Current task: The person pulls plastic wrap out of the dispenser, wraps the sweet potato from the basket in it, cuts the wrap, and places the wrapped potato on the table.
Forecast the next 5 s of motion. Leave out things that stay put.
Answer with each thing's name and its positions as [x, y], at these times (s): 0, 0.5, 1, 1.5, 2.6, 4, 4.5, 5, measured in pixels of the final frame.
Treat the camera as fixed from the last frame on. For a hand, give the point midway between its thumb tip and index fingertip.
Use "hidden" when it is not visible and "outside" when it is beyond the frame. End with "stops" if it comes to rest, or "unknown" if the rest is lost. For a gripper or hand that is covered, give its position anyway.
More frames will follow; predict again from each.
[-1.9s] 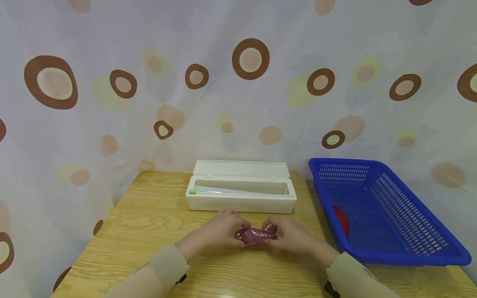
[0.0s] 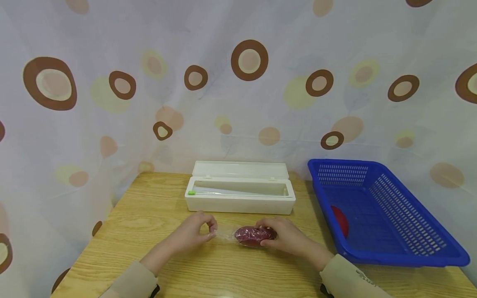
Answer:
left hand: [225, 229] [237, 223] [253, 221] [258, 227] [255, 229] stops
right hand: [265, 232] [265, 232] [263, 231] [262, 231] [279, 229] [274, 221] [265, 222] [262, 226]

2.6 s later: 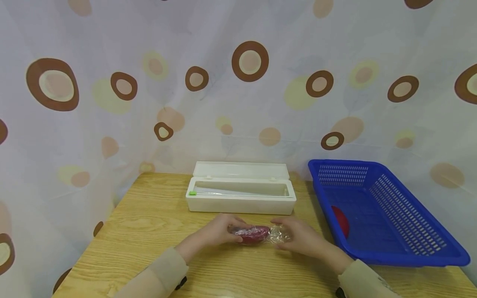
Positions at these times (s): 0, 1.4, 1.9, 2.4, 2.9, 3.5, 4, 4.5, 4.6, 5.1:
right hand: [280, 230] [275, 221] [266, 222] [263, 226] [266, 229] [265, 231] [264, 230] [266, 228] [268, 228] [271, 230]

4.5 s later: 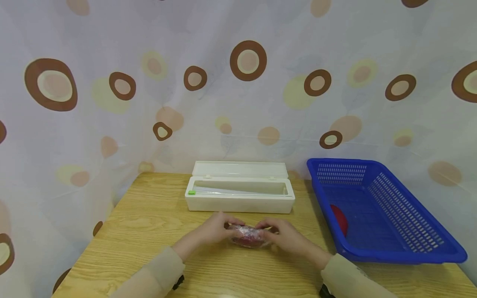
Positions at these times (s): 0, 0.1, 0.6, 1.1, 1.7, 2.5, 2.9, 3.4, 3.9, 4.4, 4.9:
purple sweet potato in plastic wrap: [248, 237] [247, 236] [246, 236] [242, 233] [221, 226] [179, 214] [171, 216] [165, 219] [164, 217] [168, 219] [177, 218]
left hand: [252, 227] [250, 228] [248, 229] [244, 228] [223, 223] [183, 214] [174, 217] [169, 220] [169, 218] [173, 211] [199, 192]
right hand: [265, 227] [267, 226] [270, 229] [269, 227] [278, 221] [289, 199] [289, 193] stops

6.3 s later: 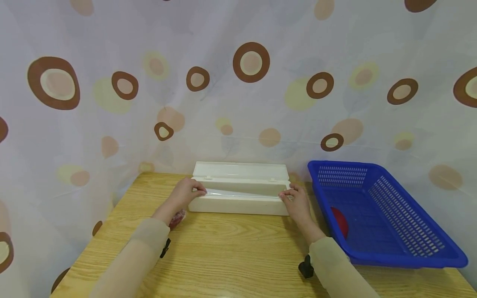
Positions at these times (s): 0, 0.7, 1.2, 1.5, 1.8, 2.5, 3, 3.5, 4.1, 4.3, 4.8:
clear plastic wrap on roll: [241, 195] [243, 194] [244, 191] [244, 189] [244, 187] [245, 184] [245, 181] [245, 178] [245, 178] [247, 180] [248, 183]
left hand: [216, 192] [217, 189] [218, 184] [218, 183] [219, 181] [218, 174] [218, 169] [217, 164] [216, 164] [216, 166] [215, 176]
right hand: [288, 193] [289, 191] [289, 186] [289, 180] [290, 178] [293, 171] [295, 167] [296, 162] stops

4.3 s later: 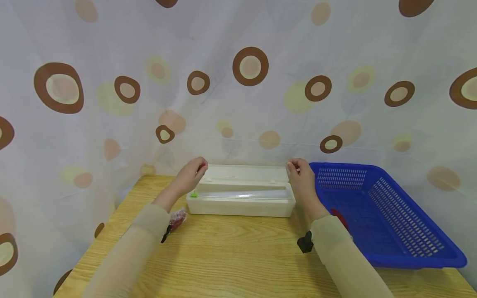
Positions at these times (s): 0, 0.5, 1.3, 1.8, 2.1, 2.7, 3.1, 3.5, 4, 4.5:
left hand: [217, 168] [215, 178] [220, 187] [227, 184] [229, 184] [237, 189] [232, 182] [229, 184] [220, 190] [217, 182]

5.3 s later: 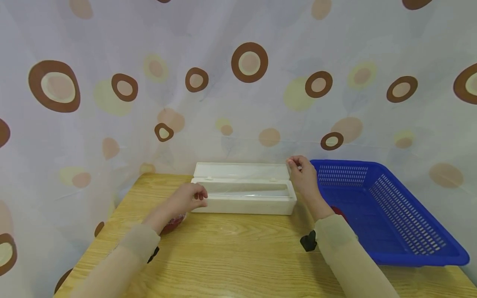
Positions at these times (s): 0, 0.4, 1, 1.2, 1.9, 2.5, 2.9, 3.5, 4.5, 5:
clear plastic wrap on roll: [249, 185] [248, 184] [249, 184] [249, 184] [245, 181] [245, 177] [244, 177] [241, 180] [236, 182] [236, 183]
left hand: [216, 199] [218, 194] [225, 191] [221, 188] [214, 168] [216, 156] stops
right hand: [295, 160] [295, 159] [295, 159] [295, 159] [298, 158] [301, 159] [300, 161] [292, 171] [276, 194] [275, 186]

